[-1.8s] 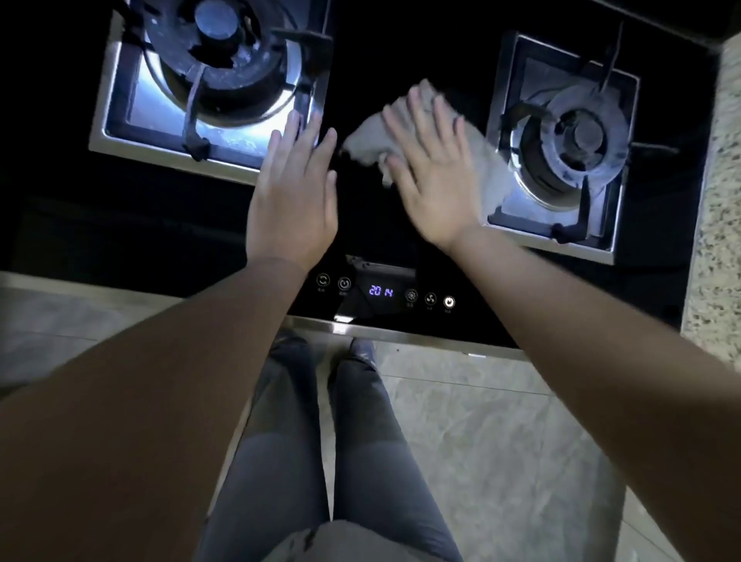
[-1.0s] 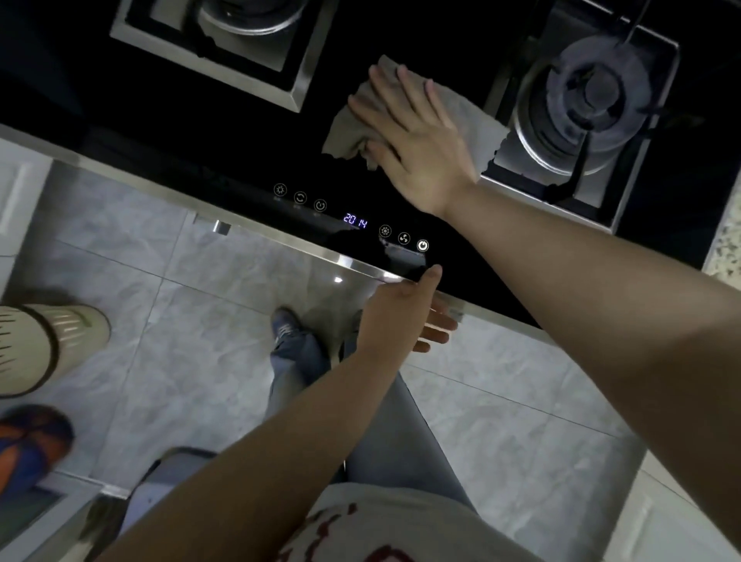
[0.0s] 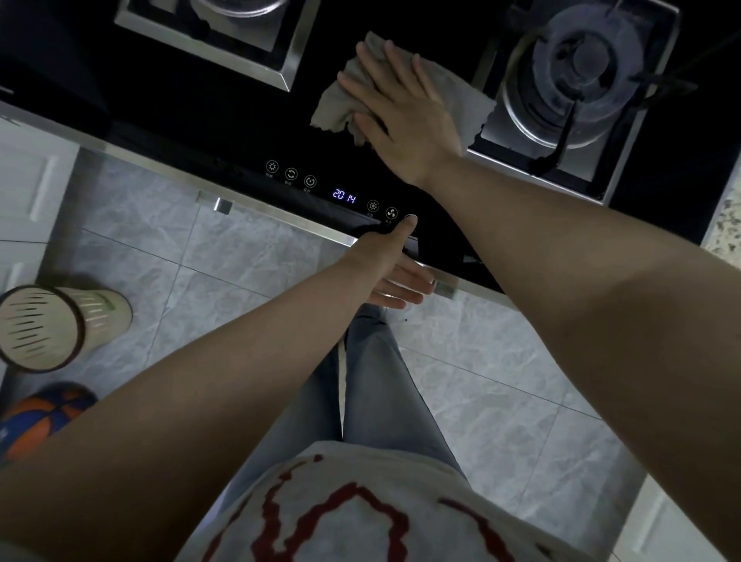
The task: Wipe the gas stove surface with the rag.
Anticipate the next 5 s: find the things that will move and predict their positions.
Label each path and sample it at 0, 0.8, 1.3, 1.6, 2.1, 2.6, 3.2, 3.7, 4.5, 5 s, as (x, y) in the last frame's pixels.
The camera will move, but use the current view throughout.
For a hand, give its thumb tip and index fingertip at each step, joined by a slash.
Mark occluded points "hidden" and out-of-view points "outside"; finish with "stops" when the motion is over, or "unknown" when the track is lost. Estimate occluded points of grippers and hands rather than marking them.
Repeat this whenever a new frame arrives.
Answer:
grey cleaning rag: (403, 99) (401, 97) (399, 97) (401, 97) (347, 92) (237, 97) outside outside outside outside
left hand: (417, 216)/(430, 284) (410, 222)/(426, 286) (418, 223)/(426, 290) (418, 224)/(427, 290) (328, 192)/(343, 230) (78, 95)/(112, 97) outside outside outside outside
right hand: (358, 111)/(345, 70) (358, 111)/(344, 71) (359, 108)/(344, 69) (361, 104)/(347, 67) (305, 111)/(288, 64) (199, 120)/(180, 80) outside outside outside outside

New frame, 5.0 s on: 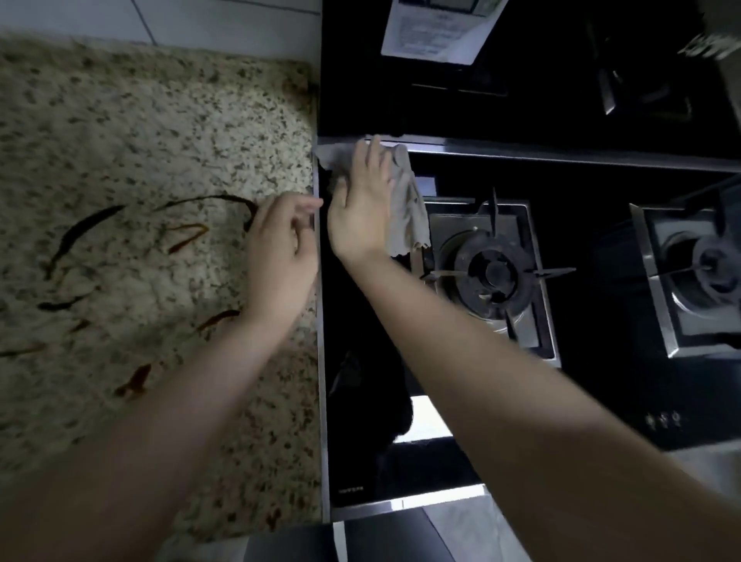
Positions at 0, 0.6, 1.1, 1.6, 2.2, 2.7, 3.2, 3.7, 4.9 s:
grey cleaning rag: (380, 195) (379, 196) (454, 177) (433, 181) (444, 181) (363, 194) (360, 272) (402, 426) (387, 396)
left hand: (296, 225)/(314, 205) (401, 208)/(405, 158) (468, 187)/(509, 174) (452, 192)/(483, 178) (462, 187)/(494, 183) (387, 197)/(413, 172) (385, 266)/(380, 226) (410, 419)/(386, 371) (361, 445)/(366, 415)
right hand: (346, 183)/(365, 148) (370, 355)/(383, 309) (369, 354)/(385, 310) (370, 354)/(385, 309) (369, 353)/(385, 309) (369, 356)/(383, 309) (439, 358)/(428, 331) (451, 405)/(433, 369) (370, 418)/(362, 369)

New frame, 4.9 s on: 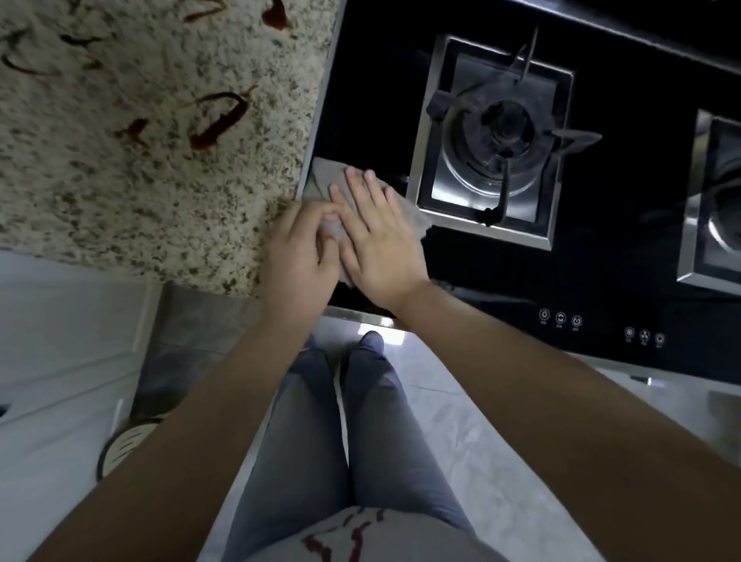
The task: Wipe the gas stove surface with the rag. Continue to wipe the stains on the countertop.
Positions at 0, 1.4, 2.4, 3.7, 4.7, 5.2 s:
grey cleaning rag: (361, 217) (364, 262) (344, 270) (347, 296) (418, 165) (397, 135)
left hand: (321, 236)/(334, 214) (278, 217)/(299, 195) (276, 243)/(294, 227) (309, 256)/(309, 222) (349, 115)/(325, 63) (360, 56)/outside
right hand: (339, 228)/(345, 185) (343, 262)/(361, 220) (324, 274)/(343, 236) (344, 224)/(356, 230) (498, 105)/(533, 133) (496, 91)/(533, 43)

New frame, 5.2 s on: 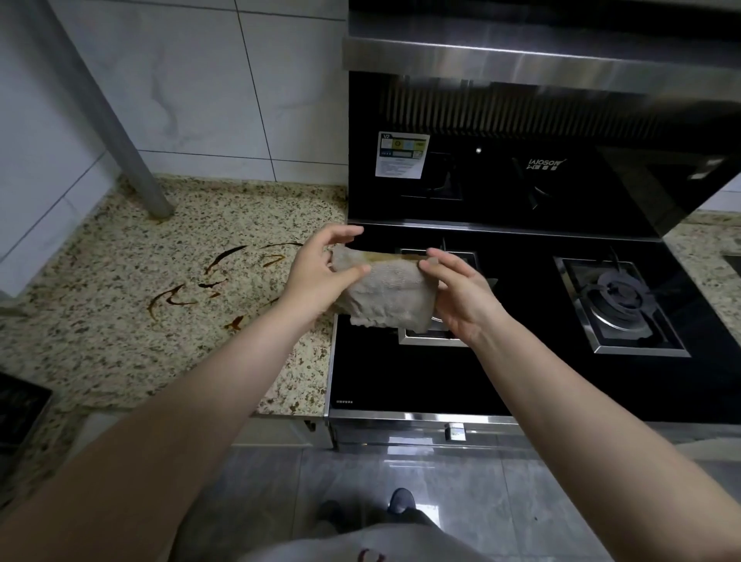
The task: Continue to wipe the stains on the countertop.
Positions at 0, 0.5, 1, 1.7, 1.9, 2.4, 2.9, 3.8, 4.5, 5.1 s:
grey cleaning rag: (386, 289) (377, 276) (390, 283) (405, 308) (403, 303) (396, 294) (365, 286) (389, 279) (372, 256) (352, 227)
left hand: (370, 269)/(365, 231) (356, 246)/(358, 245) (357, 223)/(360, 222) (416, 289)/(413, 253) (425, 320)/(416, 287) (369, 212)/(366, 217) (390, 192)/(399, 198) (346, 220)/(366, 244) (359, 227)/(333, 195) (324, 183)/(317, 191)
right hand: (416, 269)/(423, 255) (413, 246)/(413, 248) (416, 262)/(390, 269) (454, 236)/(391, 254) (441, 235)/(381, 263) (410, 275)/(381, 281) (397, 298)/(381, 288) (410, 228)/(391, 229) (403, 231)/(420, 203) (380, 175)/(385, 187)

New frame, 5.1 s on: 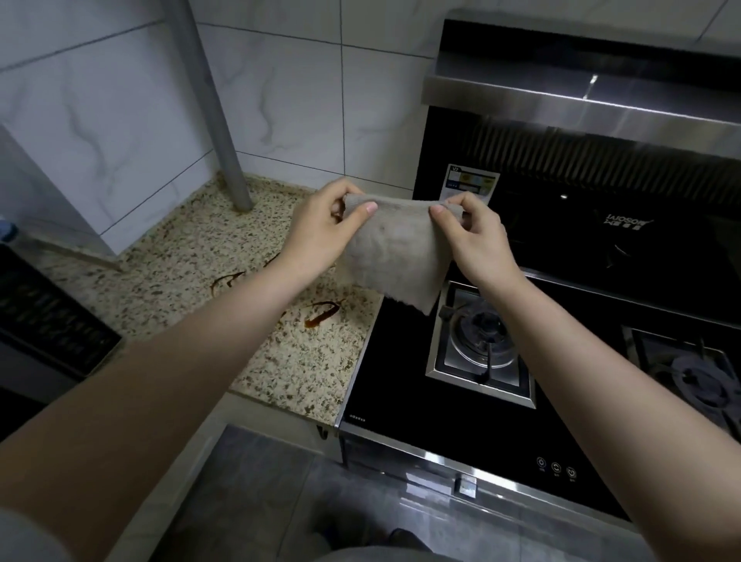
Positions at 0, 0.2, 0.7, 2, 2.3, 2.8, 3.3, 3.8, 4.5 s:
grey cleaning rag: (394, 249) (384, 290) (354, 370) (311, 348) (303, 324) (289, 343) (309, 348) (335, 329) (361, 276)
left hand: (375, 204)/(368, 210) (358, 242)/(353, 248) (325, 336)/(325, 343) (240, 326)/(249, 322) (241, 322)/(246, 316) (247, 322)/(249, 318) (246, 325)/(251, 317) (248, 328)/(251, 318) (317, 300)/(318, 283)
right hand: (432, 205)/(435, 217) (412, 237)/(415, 251) (368, 332)/(372, 343) (287, 347)/(303, 321) (280, 320)/(290, 298) (270, 346)/(275, 323) (290, 347)/(298, 324) (318, 320)/(329, 299) (345, 268)/(353, 252)

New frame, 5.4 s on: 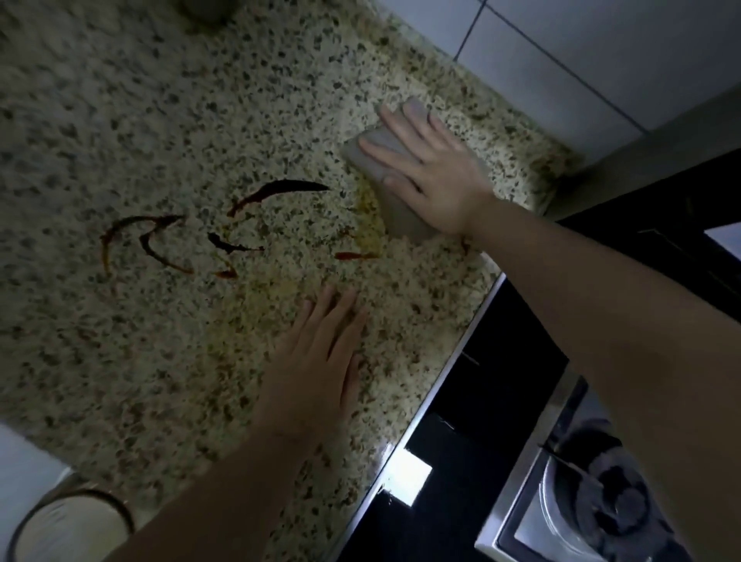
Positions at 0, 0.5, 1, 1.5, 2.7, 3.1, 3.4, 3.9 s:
grey cleaning rag: (411, 170) (401, 188) (419, 208) (449, 211) (383, 163) (356, 205) (278, 210) (208, 212)
left hand: (353, 350)/(355, 306) (352, 352)/(355, 308) (352, 353)/(355, 307) (353, 355)/(354, 307) (354, 353)/(356, 308) (358, 350)/(362, 317) (211, 302)/(228, 279) (50, 268)/(57, 247)
right hand: (383, 176)/(366, 140) (362, 188)/(346, 148) (383, 208)/(369, 171) (426, 205)/(412, 166) (353, 150)/(347, 111) (324, 183)/(315, 147) (246, 203)/(244, 153) (162, 203)/(163, 153)

